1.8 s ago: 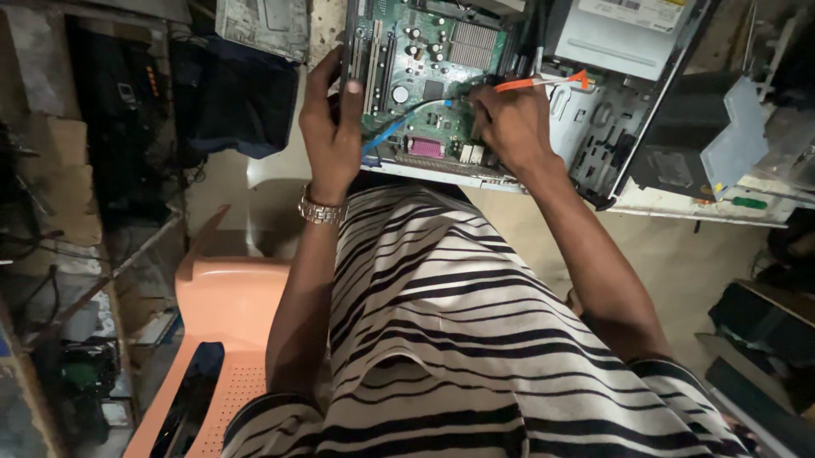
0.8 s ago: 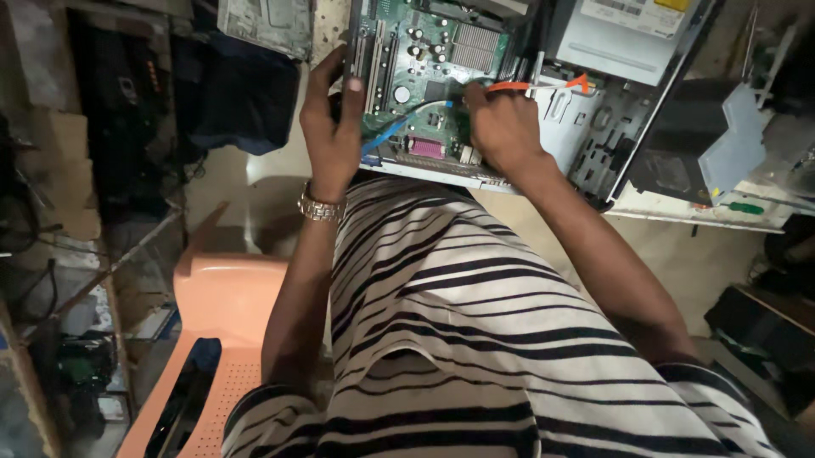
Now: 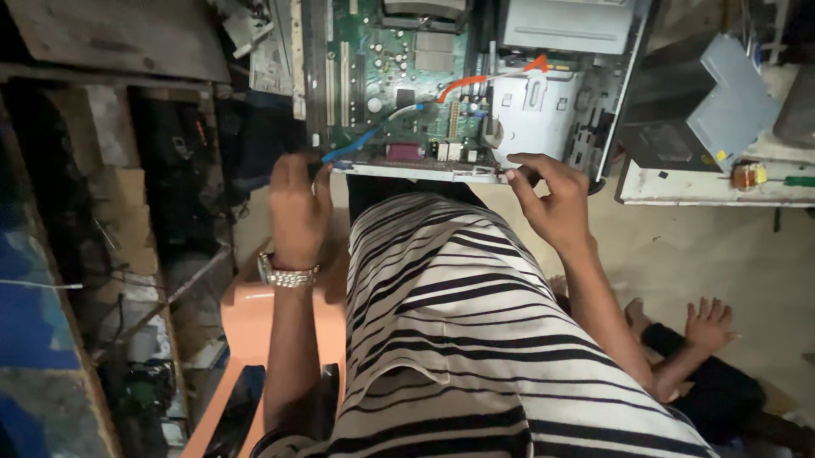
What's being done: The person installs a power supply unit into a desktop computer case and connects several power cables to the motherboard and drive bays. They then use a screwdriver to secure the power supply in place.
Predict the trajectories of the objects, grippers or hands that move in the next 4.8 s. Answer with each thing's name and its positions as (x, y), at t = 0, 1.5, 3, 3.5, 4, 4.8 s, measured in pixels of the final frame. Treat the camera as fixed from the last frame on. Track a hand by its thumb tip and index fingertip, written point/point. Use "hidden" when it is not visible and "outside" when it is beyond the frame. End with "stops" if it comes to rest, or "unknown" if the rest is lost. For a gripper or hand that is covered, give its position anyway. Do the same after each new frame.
grey metal power supply unit: (698, 107) (698, 107) hidden (716, 172) (658, 211) (546, 252)
multicoloured power cable bundle: hidden (616, 157) (616, 157) (605, 205) (580, 202) (474, 263)
left hand: (324, 161)/(313, 155) (386, 192)/(389, 185) (367, 130)/(363, 115) (458, 146)/(464, 131) (559, 232)/(592, 166) (486, 287)/(505, 268)
right hand: (511, 173)/(513, 159) (514, 196)/(516, 184) unknown

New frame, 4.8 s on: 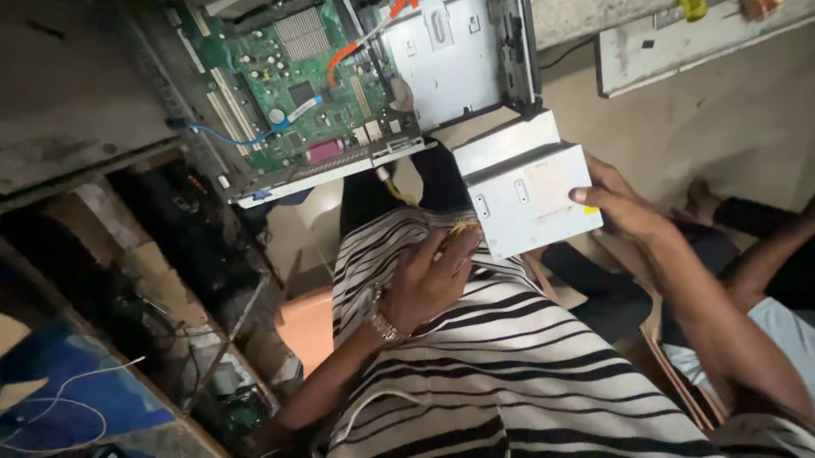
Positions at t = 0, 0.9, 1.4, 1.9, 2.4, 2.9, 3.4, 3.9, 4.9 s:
grey metal power supply unit: (528, 188) (508, 95) (485, 103) (527, 81) (488, 64) (478, 65) (470, 65) (454, 63) (475, 55)
multicoloured power cable bundle: (452, 229) (424, 156) (405, 139) (435, 143) (412, 123) (403, 125) (394, 127) (393, 125) (379, 135)
orange SATA cable: (359, 43) (359, 43) (359, 43) (359, 43) (369, 24) (368, 17) (371, 16) (374, 16) (361, 42)
left hand: (471, 251)/(478, 227) (432, 181)/(441, 160) (413, 156)/(412, 114) (408, 86)/(404, 72) (392, 83)/(374, 7) (392, 90)/(373, 3) (403, 89)/(371, 7) (389, 87)/(373, 15) (322, 138)/(312, 97)
right hand: (577, 198)/(557, 155) (579, 109)/(555, 56) (535, 167)/(489, 21) (587, 147)/(535, 13) (539, 129)/(490, 4) (528, 127)/(472, 15) (523, 126)/(462, 23) (497, 120)/(439, 33) (404, 138)/(387, 94)

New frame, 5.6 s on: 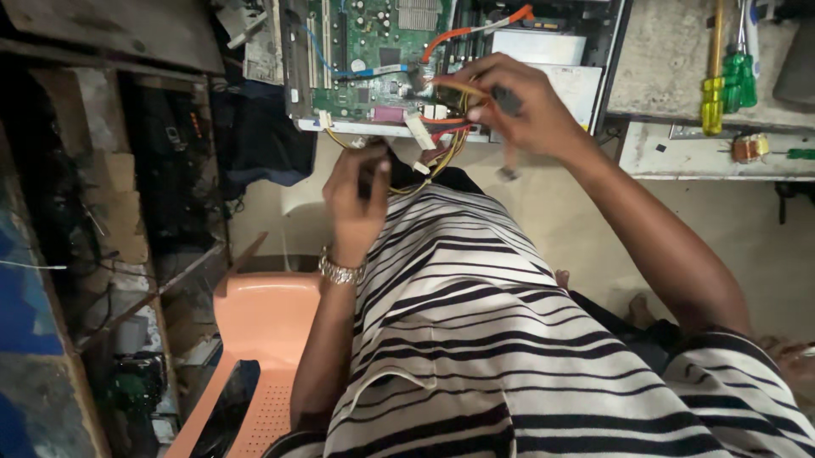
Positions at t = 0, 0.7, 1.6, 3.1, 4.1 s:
multicoloured power cable bundle: (446, 130) (462, 128) (457, 112) (464, 115) (477, 106)
left hand: (380, 163)/(378, 151) (421, 131)/(420, 101) (429, 149)/(422, 124) (473, 208)/(470, 203) (464, 120)/(451, 80)
right hand: (469, 116)/(476, 95) (521, 202)/(500, 180) (477, 74)/(485, 68) (506, 139)/(509, 128) (497, 106)/(495, 111)

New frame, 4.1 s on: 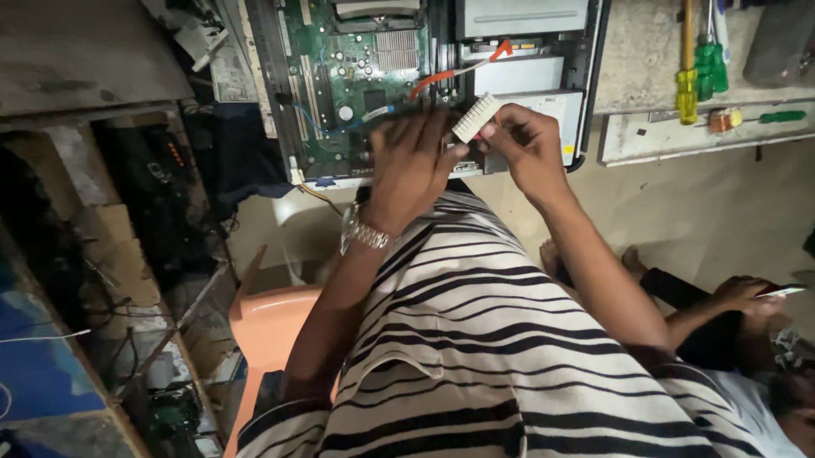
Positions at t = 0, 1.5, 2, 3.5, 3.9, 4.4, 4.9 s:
multicoloured power cable bundle: (466, 132) (493, 175) (508, 169) (505, 168) (456, 162) (463, 149) (463, 136)
left hand: (456, 149)/(438, 113) (469, 143)/(465, 145) (484, 142)/(477, 131) (320, 125)/(309, 119) (296, 150)/(285, 142) (378, 207)/(375, 200) (483, 160)/(436, 136)
right hand: (485, 128)/(483, 132) (495, 112)/(503, 105) (501, 105)/(506, 102) (484, 110)/(487, 97) (463, 143)/(463, 120) (492, 110)/(494, 112) (478, 92)/(477, 87)

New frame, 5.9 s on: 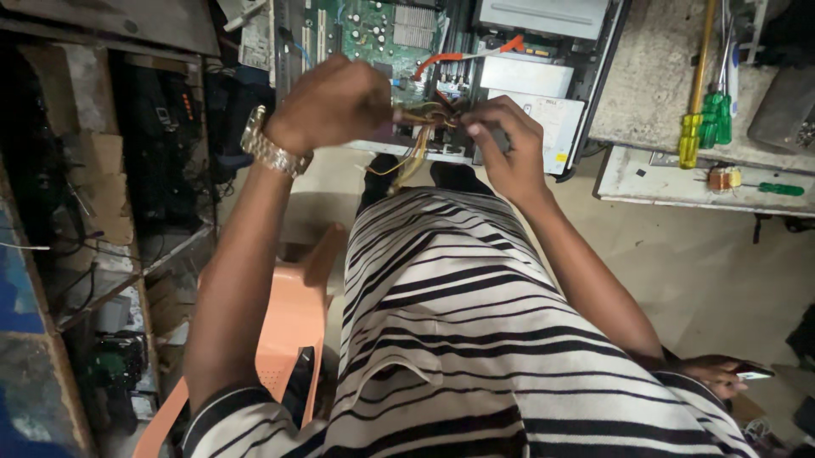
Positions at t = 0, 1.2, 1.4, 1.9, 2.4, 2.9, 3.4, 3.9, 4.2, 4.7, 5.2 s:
multicoloured power cable bundle: (425, 127) (436, 137) (434, 150) (450, 121) (449, 131) (440, 140) (433, 150) (435, 150) (434, 148) (429, 151) (430, 142)
left hand: (392, 118)/(381, 117) (466, 193)/(460, 181) (448, 202)/(449, 194) (432, 128)/(422, 104) (458, 81)/(451, 65) (449, 87)/(437, 79) (464, 78)/(445, 78) (471, 78)/(457, 75) (463, 33)/(456, 37) (476, 59)/(466, 39) (475, 58)/(495, 52)
right hand: (474, 125)/(471, 118) (456, 130)/(432, 109) (424, 119)/(418, 116) (471, 60)/(472, 72) (505, 79)/(490, 61) (520, 86)/(511, 76) (478, 75)/(478, 80) (487, 79)/(489, 86) (498, 77)/(504, 83) (495, 71)/(507, 68) (494, 66)/(505, 65)

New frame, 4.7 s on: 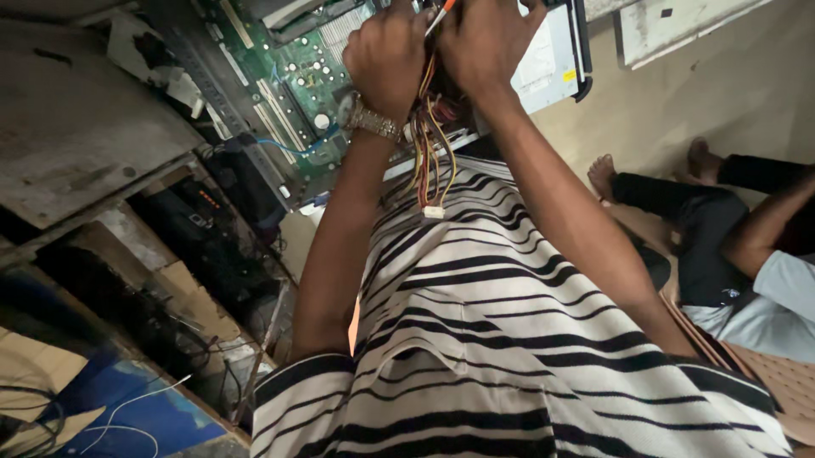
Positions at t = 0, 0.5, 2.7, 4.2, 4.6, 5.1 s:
multicoloured power cable bundle: (430, 130) (427, 123) (422, 120) (431, 112) (434, 103) (433, 99)
left hand: (425, 12)/outside (425, 16)/outside (436, 6)/outside (432, 201)/(428, 172) (416, 198)/(410, 173) (377, 169)/(371, 158)
right hand: (450, 11)/outside (447, 7)/outside (445, 27)/(450, 22) (460, 158)/(458, 147) outside outside

